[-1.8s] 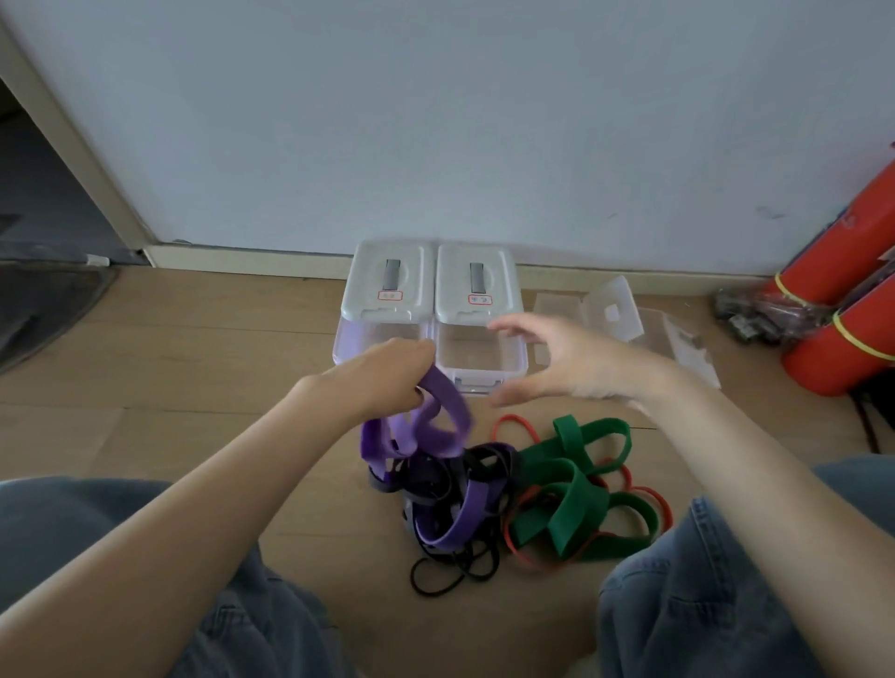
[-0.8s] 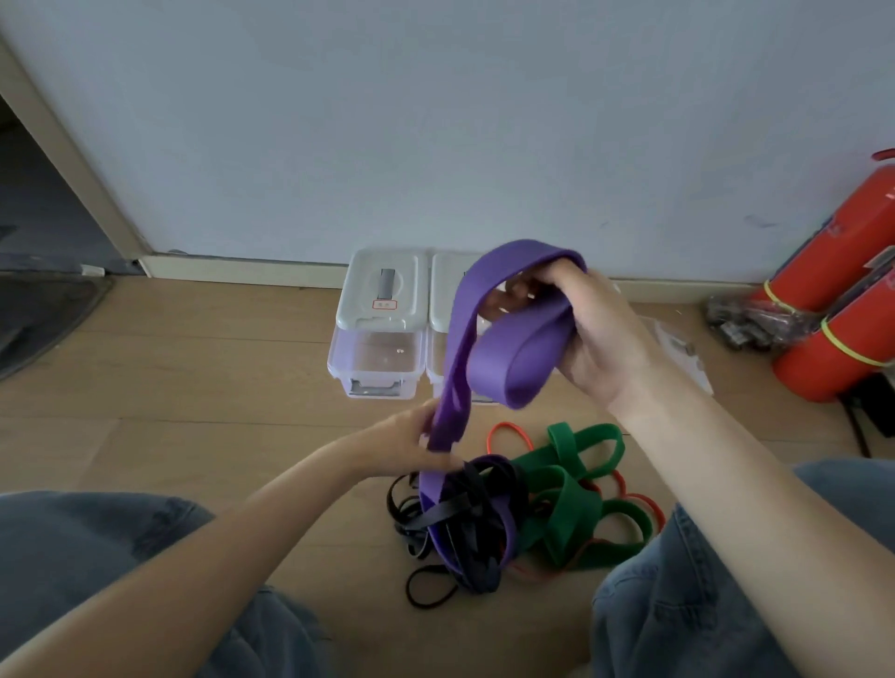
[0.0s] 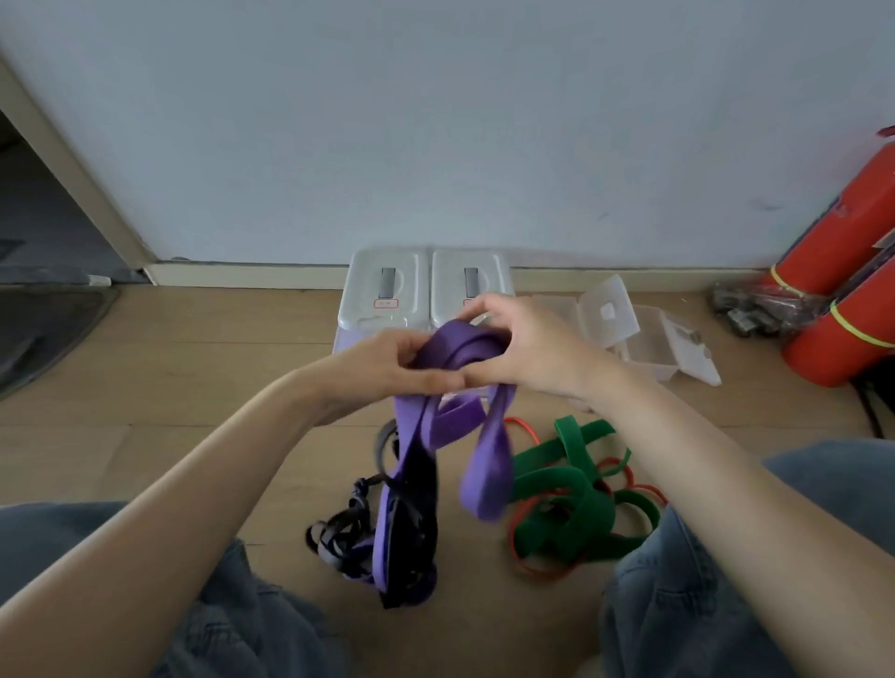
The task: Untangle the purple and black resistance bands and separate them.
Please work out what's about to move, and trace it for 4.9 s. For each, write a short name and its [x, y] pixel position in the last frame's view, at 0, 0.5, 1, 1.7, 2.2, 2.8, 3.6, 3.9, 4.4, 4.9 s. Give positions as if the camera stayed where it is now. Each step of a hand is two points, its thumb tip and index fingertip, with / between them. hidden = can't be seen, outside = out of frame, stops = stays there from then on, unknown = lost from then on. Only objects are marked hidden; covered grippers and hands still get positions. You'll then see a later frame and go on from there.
purple resistance band: [441, 405] [485, 380] [478, 373] [481, 406] [431, 405] [474, 430] [473, 377] [420, 440] [458, 426] [406, 419]
thin black resistance band: [357, 542] [369, 527] [369, 527] [369, 527] [369, 527] [369, 527] [337, 517] [361, 534] [482, 540] [467, 522]
wide black resistance band: [408, 517] [452, 491] [404, 481] [430, 542] [403, 505] [421, 459] [380, 367] [405, 377] [466, 343] [452, 383]
left hand: [465, 380]/[475, 363] [461, 441]/[474, 438] [433, 465]/[462, 423] [446, 474]/[480, 455] [385, 342]/[394, 364] [435, 329]/[455, 350] [372, 287]/[378, 295] [430, 291]/[442, 284] [430, 315]/[454, 316] [424, 323]/[423, 347]
right hand: [443, 380]/[450, 331] [498, 280]/[508, 232] [503, 271]/[512, 232] [514, 266]/[517, 243] [492, 334]/[493, 334] [437, 351]/[434, 353] [491, 365]/[475, 343] [434, 389]/[417, 358] [486, 261]/[471, 262] [541, 327]/[500, 347]

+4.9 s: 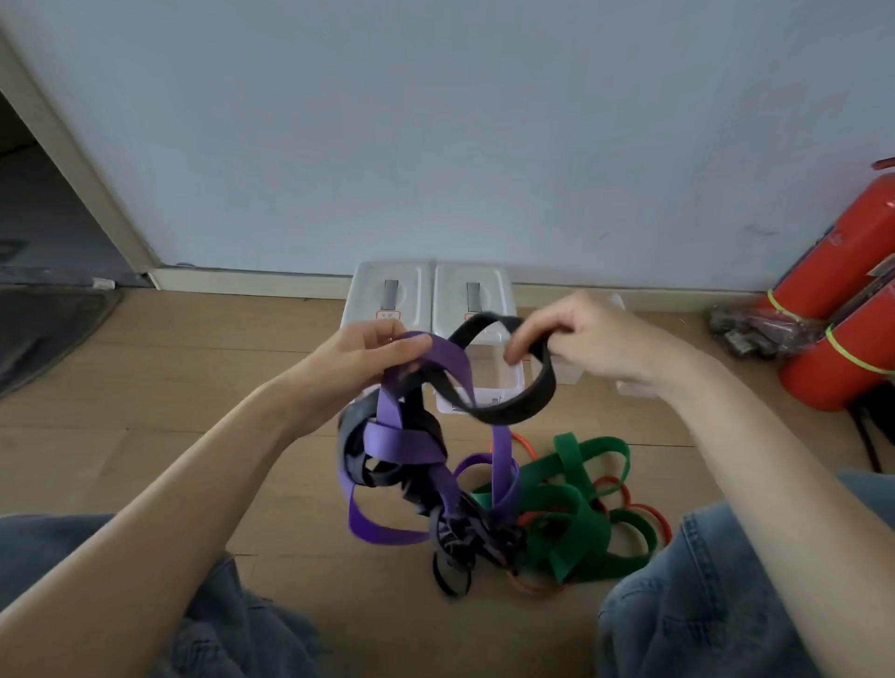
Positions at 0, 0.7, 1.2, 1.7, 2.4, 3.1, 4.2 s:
purple resistance band: [408, 433] [410, 393] [429, 407] [452, 416] [420, 433] [387, 409] [388, 398]
thin black resistance band: [468, 538] [361, 575] [416, 578] [398, 534] [389, 525] [369, 522] [387, 535]
wide black resistance band: [454, 398] [403, 456] [429, 463] [448, 437] [415, 405] [382, 465] [427, 460]
left hand: [430, 339]/[427, 362] [422, 362]/[415, 364] [443, 323]/[418, 335] [469, 365]/[482, 377] [415, 311]/[412, 336] [395, 285]/[393, 306] [415, 309]/[385, 318]
right hand: [543, 346]/[502, 365] [484, 317]/[494, 292] [446, 410]/[423, 363] [492, 281]/[498, 270] [442, 369]/[448, 329] [421, 419]/[422, 369] [421, 418]/[419, 409]

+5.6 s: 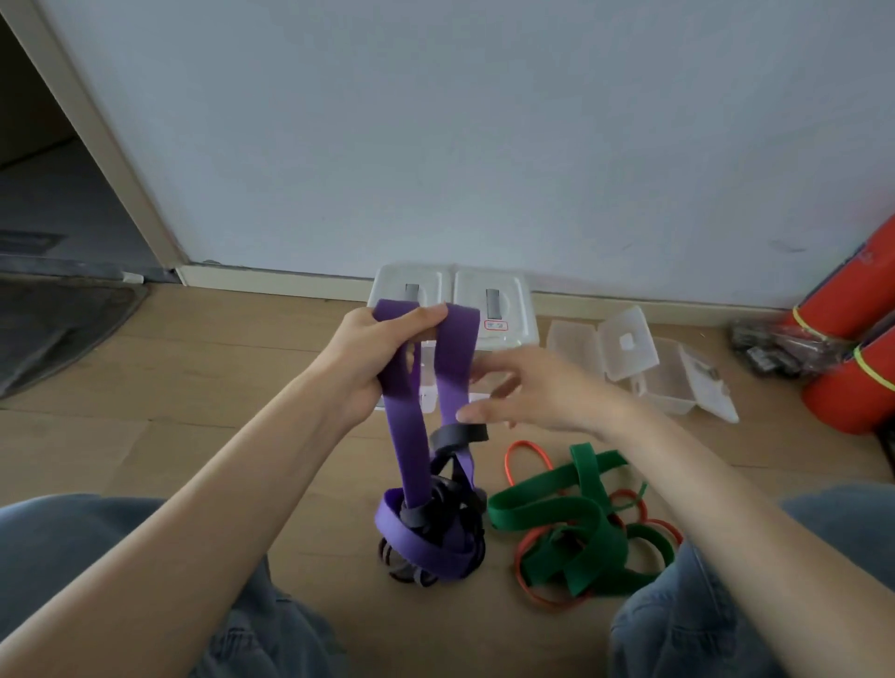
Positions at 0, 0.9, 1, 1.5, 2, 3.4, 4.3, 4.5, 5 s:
purple resistance band: [420, 426] [432, 418] [436, 415] [387, 414] [400, 459] [444, 502] [380, 463] [373, 473] [446, 531]
thin black resistance band: [427, 548] [445, 509] [447, 499] [420, 441] [547, 429] [509, 493] [431, 446] [477, 392] [514, 384]
wide black resistance band: [450, 482] [463, 438] [464, 435] [428, 357] [470, 359] [486, 364] [422, 306] [358, 318] [439, 486]
left hand: [447, 309]/[431, 330] [477, 370]/[474, 378] [482, 382]/[474, 379] [399, 266]/[404, 286] [329, 339]/[296, 363] [490, 416]/[474, 319] [399, 273]/[404, 258] [350, 268]/[344, 267] [472, 404]/[478, 340]
right hand: [451, 414]/[448, 394] [485, 291]/[478, 303] [507, 260]/[491, 273] [444, 398]/[453, 382] [494, 327]/[509, 335] [487, 268]/[496, 302] [421, 481]/[409, 436] [496, 359]/[496, 371] [492, 329]/[471, 347]

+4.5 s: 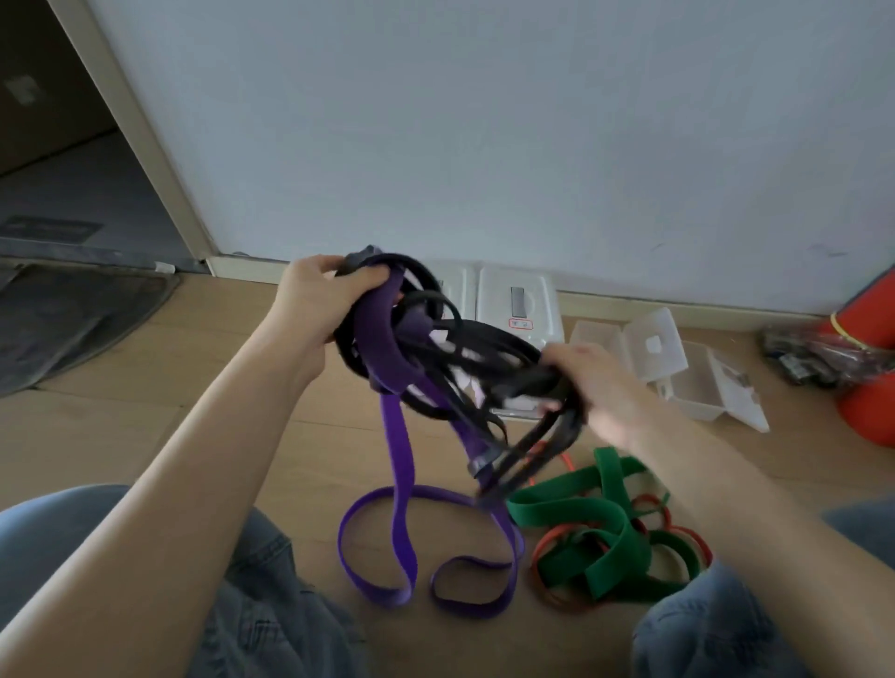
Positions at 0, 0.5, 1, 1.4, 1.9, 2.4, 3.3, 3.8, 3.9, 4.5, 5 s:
purple resistance band: [406, 468] [478, 530] [461, 521] [455, 516] [461, 535] [470, 539] [459, 533] [464, 533] [459, 532] [462, 536] [428, 516]
thin black resistance band: [510, 391] [550, 386] [518, 395] [510, 374] [487, 370] [491, 409] [519, 368] [499, 347] [490, 351] [526, 353] [465, 336]
wide black resistance band: [394, 315] [471, 485] [437, 494] [435, 480] [436, 515] [451, 505] [445, 492] [446, 499] [444, 499] [452, 498] [406, 516]
left hand: [388, 264]/[382, 262] [508, 404]/[514, 340] [493, 363]/[491, 363] [476, 327]/[483, 330] [441, 260]/[451, 276] [499, 389]/[475, 402] [488, 389]/[499, 351] [455, 296]/[462, 302] [449, 284]/[459, 291] [506, 408]/[511, 372] [405, 274]/[430, 265]
right hand: [530, 359]/[530, 371] [528, 329]/[507, 346] [524, 355]/[517, 357] [535, 363]/[545, 365] [521, 377]/[514, 378] [519, 357]/[511, 353] [531, 309]/[514, 311] [522, 322]/[510, 317] [497, 365]/[496, 351] [537, 323]/[526, 330] [528, 385]/[526, 375]

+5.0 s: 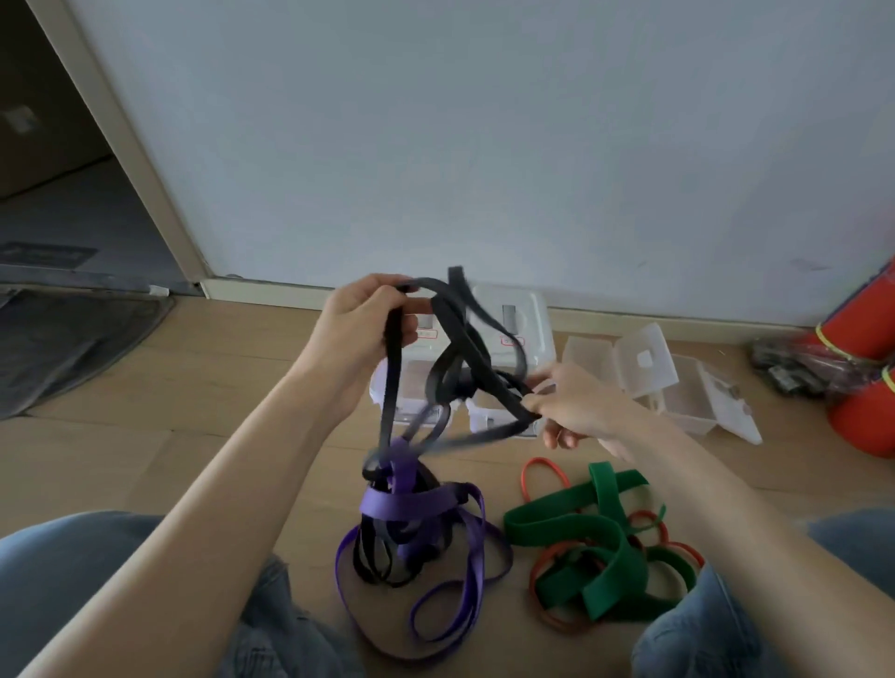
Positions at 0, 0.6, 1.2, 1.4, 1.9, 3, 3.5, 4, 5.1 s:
thin black resistance band: [454, 356] [428, 379] [482, 433] [454, 413] [499, 421] [472, 409] [460, 429] [514, 393] [256, 461]
wide black resistance band: [399, 538] [404, 514] stops
left hand: [394, 298]/[418, 289] [425, 255]/[437, 255] [460, 378]/[476, 450] [461, 367]/[448, 403] [482, 470]/[478, 483] [452, 338]/[456, 345] [448, 311]/[461, 320] [500, 396]/[540, 435] [233, 466]/[244, 471]
right hand: [518, 404]/[516, 393] [446, 420]/[450, 339] [582, 311]/[575, 309] [567, 387]/[555, 357] [538, 335]/[529, 330] [510, 449]/[504, 432] [442, 464]/[444, 465] [524, 327]/[523, 312] [281, 491]/[269, 480]

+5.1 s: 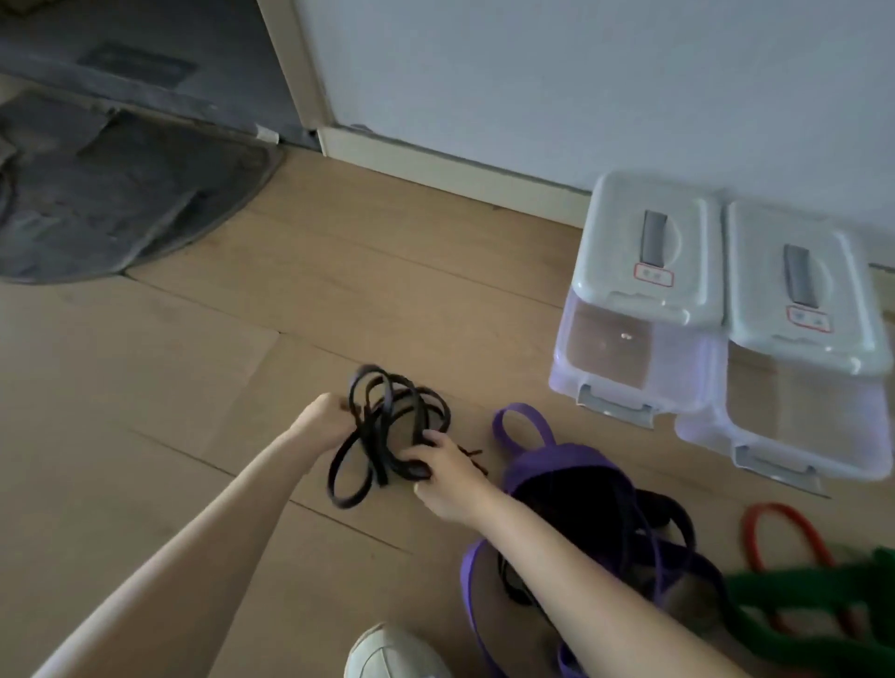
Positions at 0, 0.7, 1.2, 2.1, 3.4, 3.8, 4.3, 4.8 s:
purple resistance band: [573, 524] [573, 524] [573, 524] outside outside hidden hidden hidden
thin black resistance band: [389, 426] [367, 455] [364, 461] hidden hidden hidden hidden hidden
wide black resistance band: [580, 520] [580, 520] [580, 520] outside outside hidden hidden outside
left hand: [354, 415]/[366, 421] [343, 425]/[332, 428] [367, 437]/[361, 412] [805, 501]/[850, 512] outside unknown
right hand: [417, 474]/[399, 447] [376, 481]/[389, 453] [469, 470]/[468, 432] outside outside unknown

